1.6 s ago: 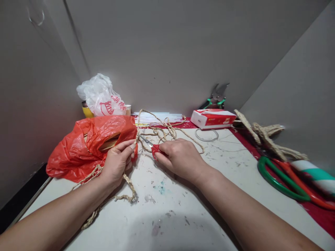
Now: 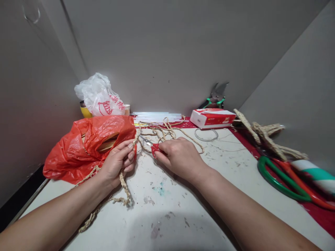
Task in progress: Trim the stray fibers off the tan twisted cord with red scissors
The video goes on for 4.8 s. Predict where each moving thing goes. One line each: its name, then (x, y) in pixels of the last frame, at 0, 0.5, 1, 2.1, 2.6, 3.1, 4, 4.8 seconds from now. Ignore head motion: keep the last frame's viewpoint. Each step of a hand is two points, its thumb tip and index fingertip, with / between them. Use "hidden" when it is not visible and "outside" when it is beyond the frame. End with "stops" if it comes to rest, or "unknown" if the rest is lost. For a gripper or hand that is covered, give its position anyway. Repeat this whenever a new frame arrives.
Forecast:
small red-handled scissors: (151, 144) (148, 149) (146, 147) (146, 149) (148, 147) (152, 143) (146, 149) (147, 151)
left hand: (136, 146)/(137, 142) (134, 148)/(136, 143) (136, 147)/(137, 141) (135, 148)/(137, 142) (137, 149)/(138, 143) (137, 148)/(139, 142) (135, 146)/(136, 146) (136, 147)/(137, 150)
right hand: (156, 151)/(163, 156) (155, 159)/(161, 158) (153, 158)/(158, 152) (153, 157)/(158, 151) (153, 156)/(159, 151) (156, 151)/(163, 155) (153, 159)/(160, 154) (153, 159)/(161, 159)

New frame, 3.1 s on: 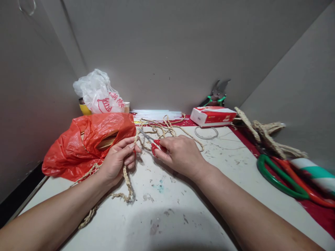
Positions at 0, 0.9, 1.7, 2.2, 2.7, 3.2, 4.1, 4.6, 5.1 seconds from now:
small red-handled scissors: (151, 141) (145, 147) (147, 149) (146, 149) (147, 145) (150, 142) (157, 134) (143, 146) (144, 146)
tan twisted cord: (136, 138) (133, 139) (134, 139) (137, 140) (136, 140) (136, 143) (149, 150) (135, 140) (132, 138)
left hand: (137, 145)/(139, 140) (135, 143)/(136, 144) (135, 145)/(137, 148) (136, 146)/(138, 148) (137, 146)/(138, 145) (140, 150)/(135, 150) (145, 154)/(146, 153) (136, 146)/(137, 147) (134, 143)/(133, 142)
right hand: (155, 149)/(163, 153) (152, 157)/(159, 152) (152, 157)/(160, 157) (151, 157)/(160, 158) (154, 153)/(163, 160) unknown

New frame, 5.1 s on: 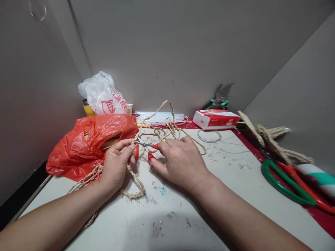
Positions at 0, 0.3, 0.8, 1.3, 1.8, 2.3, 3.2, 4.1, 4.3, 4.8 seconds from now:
small red-handled scissors: (147, 147) (147, 147) (147, 147) (147, 147) (164, 131) (175, 126) (195, 116) (148, 149) stops
tan twisted cord: (135, 139) (134, 140) (135, 141) (134, 141) (140, 140) (155, 149) (160, 150) (137, 145) stops
left hand: (137, 144)/(137, 143) (137, 144)/(136, 142) (137, 145)/(137, 142) (137, 145)/(136, 143) (139, 147)/(139, 144) (147, 160)/(150, 157) (153, 163)/(155, 162) (141, 148)/(139, 145) (142, 149)/(139, 145) (140, 148)/(136, 148)
right hand: (152, 158)/(158, 151) (153, 156)/(158, 154) (153, 155)/(159, 156) (152, 157)/(158, 154) (162, 141)/(168, 153) (167, 131)/(165, 135) (185, 120)/(187, 126) (156, 159)/(160, 153) (156, 158)/(161, 153) (157, 158)/(164, 159)

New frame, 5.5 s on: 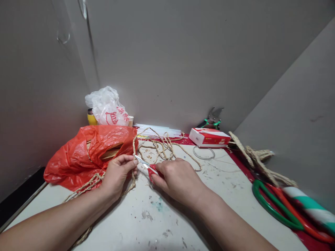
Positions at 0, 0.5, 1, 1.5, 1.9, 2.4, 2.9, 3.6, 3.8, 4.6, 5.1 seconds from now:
small red-handled scissors: (147, 166) (145, 166) (148, 162) (147, 164) (149, 165) (149, 162) (156, 148) (164, 145) (163, 143) (167, 142) (153, 157)
tan twisted cord: (135, 153) (135, 154) (136, 154) (137, 155) (136, 154) (138, 154) (140, 152) (153, 161) (152, 162) (151, 162) (140, 153)
left hand: (139, 161)/(136, 162) (140, 162)/(137, 162) (139, 160)/(136, 160) (139, 161)/(138, 156) (139, 161)/(138, 157) (141, 161)/(139, 157) (142, 160)/(140, 154) (150, 169)/(150, 163) (150, 168)/(149, 168) (148, 166)/(146, 170) (139, 156)/(139, 157)
right hand: (154, 174)/(160, 178) (152, 174)/(158, 180) (153, 171)/(160, 174) (153, 174)/(159, 171) (155, 171)/(162, 177) (154, 171)/(161, 172) (158, 158)/(162, 169) (159, 151)/(162, 158) (160, 151)/(163, 158) (162, 150)/(165, 158) (156, 166)/(160, 170)

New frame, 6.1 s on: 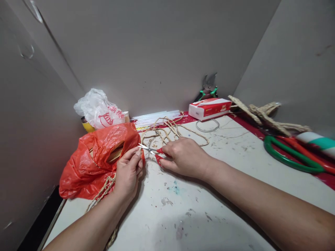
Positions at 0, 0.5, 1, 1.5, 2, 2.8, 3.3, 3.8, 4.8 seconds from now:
small red-handled scissors: (152, 151) (154, 152) (156, 152) (154, 157) (158, 147) (156, 150) stops
left hand: (142, 150)/(141, 148) (140, 152)/(140, 148) (141, 149)/(139, 148) (141, 151)/(141, 144) (143, 151)/(142, 152) (141, 151)/(139, 151) (140, 150)/(135, 155) (145, 149)/(144, 151) (143, 148)/(145, 151)
right hand: (160, 159)/(167, 158) (160, 158)/(169, 161) (165, 160)/(173, 161) (162, 162)/(171, 165) (163, 154)/(172, 159) (163, 158)/(173, 159) (161, 158)/(170, 161) stops

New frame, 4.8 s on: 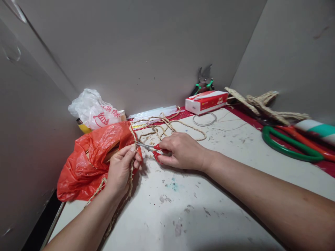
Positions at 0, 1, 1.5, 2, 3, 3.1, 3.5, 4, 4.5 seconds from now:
small red-handled scissors: (152, 148) (152, 150) (152, 150) (153, 142) (146, 151) stops
left hand: (138, 148)/(140, 150) (138, 148)/(139, 148) (136, 148)/(138, 150) (138, 149)/(142, 149) (136, 150)/(134, 148) (135, 150)/(133, 148) (135, 149)/(133, 147) (137, 151)/(134, 148) (137, 151)/(136, 149)
right hand: (159, 156)/(167, 157) (159, 155)/(169, 160) (158, 156)/(166, 156) (158, 147)/(165, 150) (151, 160)/(161, 155) (150, 161)/(161, 158) (150, 161)/(159, 163) (149, 160)/(160, 163) (150, 161)/(160, 168)

